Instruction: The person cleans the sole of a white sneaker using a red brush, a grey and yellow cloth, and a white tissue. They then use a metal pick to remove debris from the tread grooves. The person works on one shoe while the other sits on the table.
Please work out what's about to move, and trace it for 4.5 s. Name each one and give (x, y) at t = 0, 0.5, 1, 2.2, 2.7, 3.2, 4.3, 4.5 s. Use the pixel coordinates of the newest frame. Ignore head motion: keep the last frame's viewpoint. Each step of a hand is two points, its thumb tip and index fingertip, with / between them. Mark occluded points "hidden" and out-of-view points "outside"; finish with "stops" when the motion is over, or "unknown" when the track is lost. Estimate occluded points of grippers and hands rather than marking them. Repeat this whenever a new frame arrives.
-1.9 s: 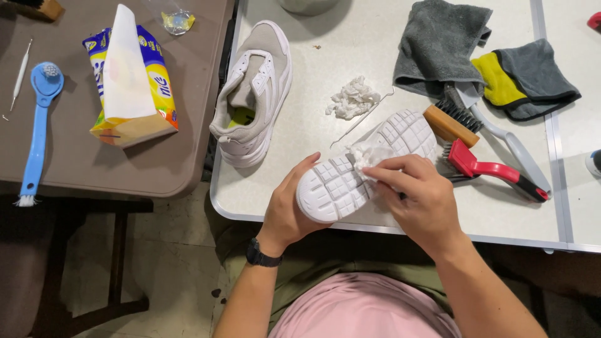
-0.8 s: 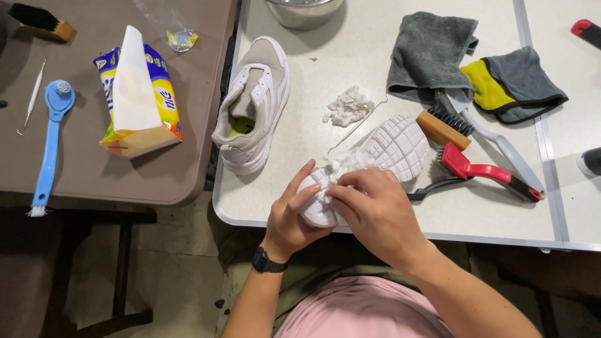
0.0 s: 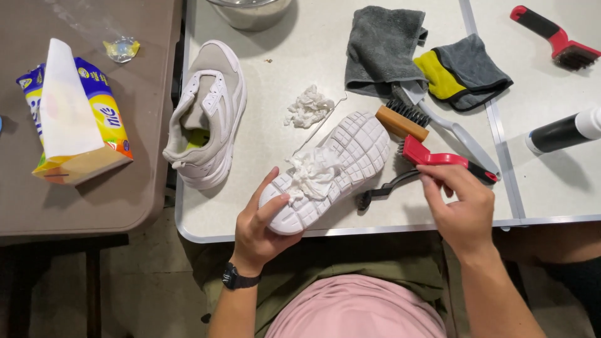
white sneaker with grooved sole: (327, 173) (326, 171) (326, 172) (312, 178) (310, 177) (317, 177) (336, 175) (336, 175)
crumpled white wiping tissue: (314, 173) (312, 172) (305, 170) hidden hidden (324, 162) (325, 155) (326, 154)
left hand: (307, 227)/(285, 199) (311, 223)/(288, 198) (312, 231)/(286, 199) (300, 237)/(269, 193) (300, 237)/(267, 193) (309, 231)/(270, 187) (317, 229)/(282, 184) (316, 230)/(282, 185)
right hand: (425, 176)/(419, 169) (381, 196)/(377, 184) (303, 198)/(286, 194) (292, 206)/(284, 203) (296, 202)/(288, 201) (330, 179)/(323, 179) (332, 173)/(327, 171) (328, 175)/(319, 172)

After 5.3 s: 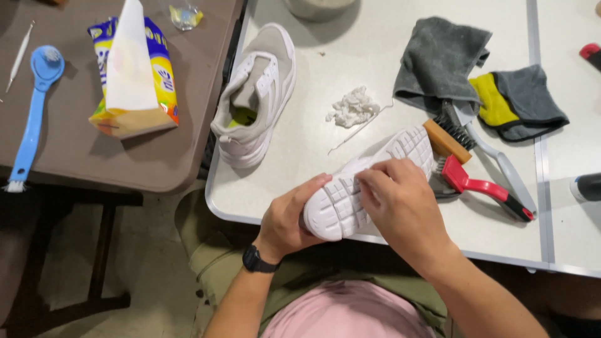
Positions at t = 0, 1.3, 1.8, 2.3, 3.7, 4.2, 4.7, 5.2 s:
crumpled white wiping tissue: hidden hidden hidden hidden (385, 198) (379, 197) (373, 195) (368, 194)
left hand: (344, 236)/(324, 177) (343, 225)/(320, 176) (342, 228)/(321, 173) (341, 227)/(321, 177) (349, 230)/(327, 181) (347, 229)/(327, 182) (352, 228)/(337, 190) (347, 224)/(328, 179)
right hand: (365, 182)/(360, 176) (369, 192)/(362, 189) (367, 192)/(364, 186) (360, 178)/(355, 170) (360, 187)/(355, 182) (350, 184)/(345, 184) (333, 169)/(331, 167) (351, 182)/(345, 180)

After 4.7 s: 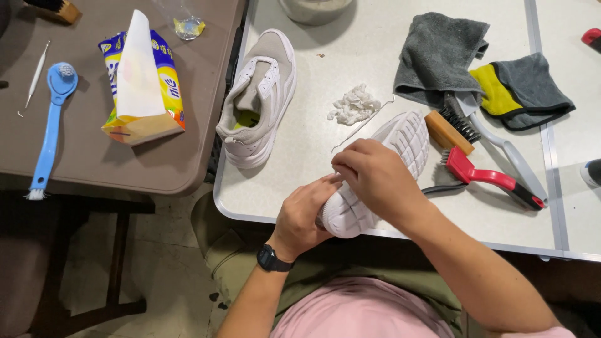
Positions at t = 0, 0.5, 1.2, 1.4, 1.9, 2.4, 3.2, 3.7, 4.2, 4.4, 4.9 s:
white sneaker with grooved sole: (377, 172) (369, 165) (368, 166) (369, 166) (368, 168) (370, 171) (374, 171) (365, 161) stops
crumpled white wiping tissue: (378, 187) (372, 185) (374, 195) (380, 203) (348, 196) (423, 184) (407, 186) (417, 180) (349, 178) (380, 180) (365, 171)
left hand: (358, 220)/(341, 183) (353, 215)/(332, 172) (351, 217)/(328, 169) (354, 217)/(330, 170) (346, 222)/(329, 173) (341, 220)/(323, 169) (356, 219)/(331, 163) (347, 206)/(318, 166) (347, 201)/(316, 172) (349, 204)/(317, 173) (347, 205)/(303, 152)
right hand: (337, 163)/(336, 161) (356, 174)/(349, 172) (372, 200)/(366, 196) (357, 188)/(350, 185) (353, 212)/(345, 200) (423, 183)/(420, 175) (393, 173)/(388, 165) (416, 174)/(412, 161) (354, 185)/(344, 181) (380, 169)/(371, 162) (367, 163)/(363, 145)

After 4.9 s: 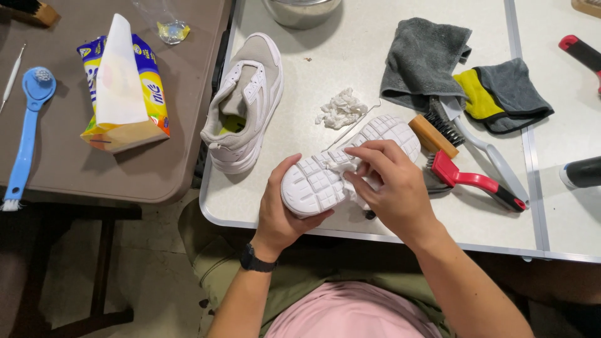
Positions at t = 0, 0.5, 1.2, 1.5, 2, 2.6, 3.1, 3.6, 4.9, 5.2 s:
white sneaker with grooved sole: (350, 166) (353, 159) (351, 154) (336, 197) (325, 189) (324, 190) (322, 188) stops
crumpled white wiping tissue: (351, 177) (356, 177) (349, 169) (340, 220) (326, 212) (323, 211) (322, 201) stops
double-ended metal pick: (352, 128) (352, 128) (352, 128) (352, 128) (347, 129) (342, 131) (390, 95) (426, 208) (405, 268) (400, 263)
left hand: (334, 210)/(290, 157) (330, 202)/(344, 187) (327, 198)/(336, 178) (312, 247)/(326, 229) (303, 241)/(316, 222) (283, 240)/(321, 221) (286, 242)/(317, 201) (289, 241)/(309, 210) (289, 237)/(309, 205) (288, 239)/(312, 206)
right hand: (354, 168)/(350, 151) (406, 161)/(407, 152) (497, 162)/(500, 148) (501, 177)/(501, 170) (373, 131)/(349, 129) (367, 124)/(360, 122) (388, 103)/(385, 91) (390, 201)/(376, 205) (367, 256)/(359, 251) (361, 251)/(349, 250)

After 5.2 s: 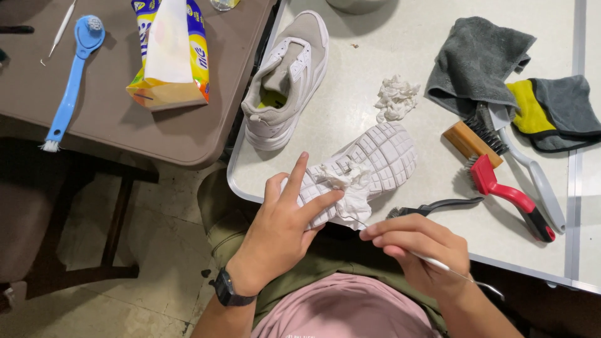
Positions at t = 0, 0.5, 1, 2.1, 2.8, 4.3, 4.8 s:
white sneaker with grooved sole: (352, 174) (351, 173) (353, 176) (343, 163) (350, 169) (355, 176) (355, 175)
crumpled white wiping tissue: (347, 189) (347, 187) (349, 190) (341, 173) (346, 174) (359, 171) (364, 177)
double-ended metal pick: (433, 262) (394, 244) (437, 267) (412, 271) (368, 226) (382, 221) (456, 240)
left hand: (309, 224)/(340, 194) (310, 225)/(336, 188) (311, 227)/(335, 193) (318, 214)/(325, 177) (315, 220)/(331, 180) (312, 227)/(345, 180) (306, 223)/(347, 184)
right hand: (392, 245)/(377, 242) (369, 228)/(360, 224) (401, 245)/(388, 238) (382, 254)/(367, 249) (346, 208)/(341, 192) (364, 197)/(359, 192) (460, 230)/(406, 204)

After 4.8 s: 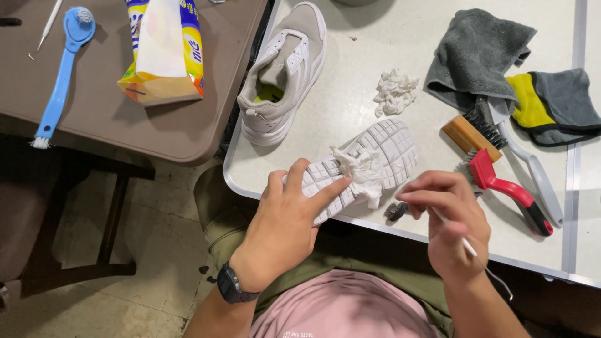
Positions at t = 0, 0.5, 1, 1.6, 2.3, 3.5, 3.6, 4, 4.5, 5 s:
double-ended metal pick: (458, 237) (427, 207) (406, 217) (437, 227) (441, 232) (411, 231) (423, 230) (424, 220) (410, 241) (440, 265)
left hand: (304, 219)/(345, 179) (303, 216)/(345, 180) (301, 216)/(344, 180) (302, 215)/(345, 173) (300, 214)/(341, 184) (298, 216)/(346, 185) (297, 215)/(346, 184) (298, 214)/(344, 181) (301, 222)/(333, 173) (307, 224)/(331, 169)
right hand: (460, 226)/(405, 200) (387, 197)/(377, 193) (372, 204)/(359, 202) (392, 211)/(379, 206) (392, 217)/(379, 212) (372, 213)/(363, 209) (382, 212)/(373, 208) (383, 202)/(371, 197) (374, 218)/(365, 214) (388, 238)/(380, 235)

